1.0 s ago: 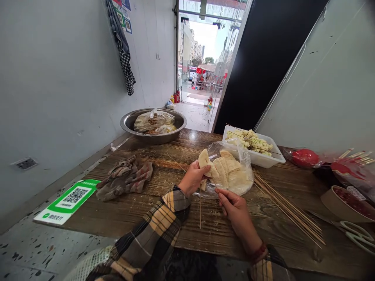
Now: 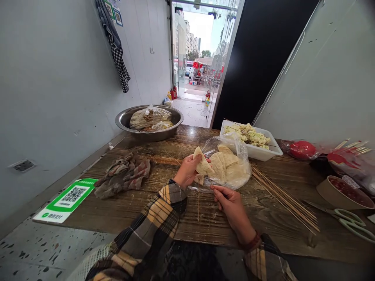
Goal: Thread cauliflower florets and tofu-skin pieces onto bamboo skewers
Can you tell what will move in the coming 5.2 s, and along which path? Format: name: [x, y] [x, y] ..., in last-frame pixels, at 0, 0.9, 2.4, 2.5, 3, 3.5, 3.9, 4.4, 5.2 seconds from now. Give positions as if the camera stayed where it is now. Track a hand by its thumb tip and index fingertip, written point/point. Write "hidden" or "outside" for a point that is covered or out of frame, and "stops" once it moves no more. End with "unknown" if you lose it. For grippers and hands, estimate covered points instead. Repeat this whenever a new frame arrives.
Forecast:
pale tofu-skin piece: [202, 164] [210, 166] [202, 169] [206, 165] [201, 163] [202, 164] [201, 168] [206, 168] [200, 172]
bamboo skewer: [211, 186] [220, 205] [199, 202] [202, 202] [205, 202] [206, 202] [208, 204] [211, 201] [192, 197]
left hand: [205, 154]/[206, 157] [197, 158]/[195, 149] [195, 153]/[195, 149] [197, 152]/[196, 148] [205, 154]/[205, 156] [207, 156]/[206, 157] [202, 152]/[203, 155] [196, 157]/[196, 151] [205, 159]/[207, 156]
right hand: [214, 190]/[210, 187] [214, 189]/[212, 189] [197, 189]/[198, 191] [200, 192]/[201, 194] [200, 191]/[199, 195] [201, 187]/[201, 193] [203, 192]/[203, 196] [207, 187]/[206, 189] [240, 193]/[235, 194]

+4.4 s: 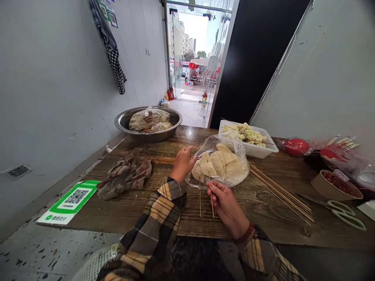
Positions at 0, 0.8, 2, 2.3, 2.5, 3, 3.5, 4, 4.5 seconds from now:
bamboo skewer: [212, 197] [194, 195] stops
pale tofu-skin piece: hidden [217, 163] [217, 164] [217, 163] [212, 159] [203, 150] [200, 146] [203, 146] [209, 148]
bamboo skewer: hidden hidden hidden hidden [271, 182] [240, 176] [220, 176] stops
left hand: [196, 156]/[196, 150] [205, 157]/[207, 155] [212, 164]/[213, 160] [213, 162]/[212, 161] [210, 155]/[207, 153] [203, 150]/[198, 145] [201, 148]/[196, 143] [204, 147]/[198, 142] [211, 151]/[206, 146]
right hand: [208, 184]/[207, 186] [239, 189]/[235, 190] [266, 185]/[266, 189] [265, 185]/[266, 189] [273, 187]/[273, 190] [246, 178]/[240, 176] [224, 181]/[218, 178] [226, 180]/[219, 177] [225, 178]/[219, 175]

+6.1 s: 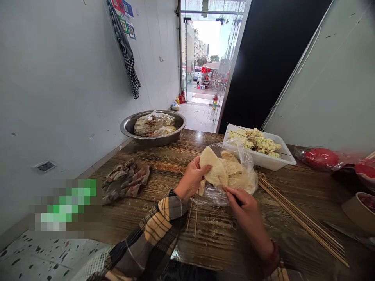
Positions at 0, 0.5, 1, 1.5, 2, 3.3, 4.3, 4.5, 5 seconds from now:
pale tofu-skin piece: [213, 167] [215, 168] [218, 170] [212, 173] [210, 175] [207, 169] [180, 182] [178, 182] [187, 183]
bamboo skewer: [224, 188] [226, 190] [226, 187] [221, 189] [219, 190] [214, 190] [194, 219] [182, 217] [187, 215]
left hand: [214, 166]/[211, 160] [211, 165]/[209, 164] [215, 167]/[213, 164] [208, 162]/[207, 164] [211, 165]/[209, 166] [207, 159]/[209, 159] [186, 163]/[189, 164] [187, 161]/[190, 162] [191, 160]/[195, 163]
right hand: [227, 194]/[222, 189] [226, 192]/[222, 194] [226, 190]/[222, 192] [225, 194]/[219, 193] [223, 192]/[219, 192] [220, 195]/[216, 190] [201, 195]/[201, 191] [194, 195]/[195, 192] [193, 203]/[196, 194]

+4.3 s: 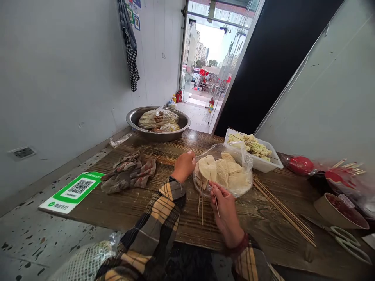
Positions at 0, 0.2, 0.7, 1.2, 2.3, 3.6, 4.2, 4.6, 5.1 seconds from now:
bamboo skewer: [216, 200] [204, 199] [204, 199] [207, 197] [211, 195] stops
pale tofu-skin piece: hidden hidden hidden hidden [224, 168] [224, 168] [225, 165] [227, 163] [219, 161]
left hand: [193, 159]/[194, 160] [195, 157]/[196, 158] [198, 156]/[201, 159] [197, 156]/[199, 158] [214, 159]/[213, 158] [220, 178]/[217, 176] [218, 175]/[218, 176] [218, 162]/[216, 160] [222, 162]/[221, 160]
right hand: [210, 186]/[208, 183] [203, 186]/[201, 185] [200, 194]/[200, 187] [201, 190]/[201, 187] [273, 187]/[272, 188] [227, 174]/[227, 172] [221, 174]/[223, 177] [230, 168]/[231, 174] [233, 169]/[227, 166]

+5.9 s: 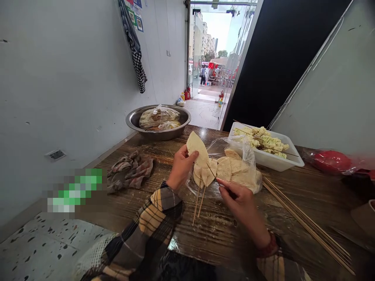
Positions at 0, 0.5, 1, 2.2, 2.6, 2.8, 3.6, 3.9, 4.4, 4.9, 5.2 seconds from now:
pale tofu-skin piece: [197, 150] [202, 149] [208, 156] [207, 158] [202, 156] [202, 156] [203, 160] [206, 162] [204, 163] [198, 166] [200, 167]
left hand: [201, 152]/[198, 146] [205, 155]/[203, 148] [211, 159]/[209, 153] [212, 161]/[211, 156] [206, 156]/[206, 152] [206, 156]/[206, 152] [205, 156]/[204, 153] [207, 159]/[205, 157] [202, 153]/[204, 153] [204, 156]/[204, 157] [206, 157]/[207, 159]

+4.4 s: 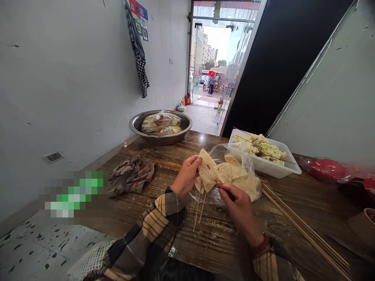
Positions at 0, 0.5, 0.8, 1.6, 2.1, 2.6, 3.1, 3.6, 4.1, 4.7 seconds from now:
pale tofu-skin piece: [208, 169] [201, 172] [203, 172] [210, 164] [211, 165] [212, 176] [213, 174] [216, 171] stops
bamboo skewer: [217, 184] [215, 185] [216, 185] [215, 185] [223, 185] [228, 208] [213, 203] [210, 201] stops
left hand: [205, 159]/[206, 159] [206, 161]/[206, 162] [209, 162]/[209, 165] [204, 156]/[206, 153] [201, 154]/[202, 153] [195, 152]/[195, 151] [205, 160]/[206, 153] [216, 178]/[222, 176] [217, 179]/[221, 177] [216, 166]/[219, 164]
right hand: [221, 190]/[216, 187] [220, 191]/[216, 188] [218, 189]/[215, 188] [217, 191]/[212, 189] [224, 187]/[220, 185] [225, 193]/[222, 192] [210, 182]/[209, 185] [222, 191]/[219, 190] [271, 202]/[269, 196] [275, 199]/[274, 200]

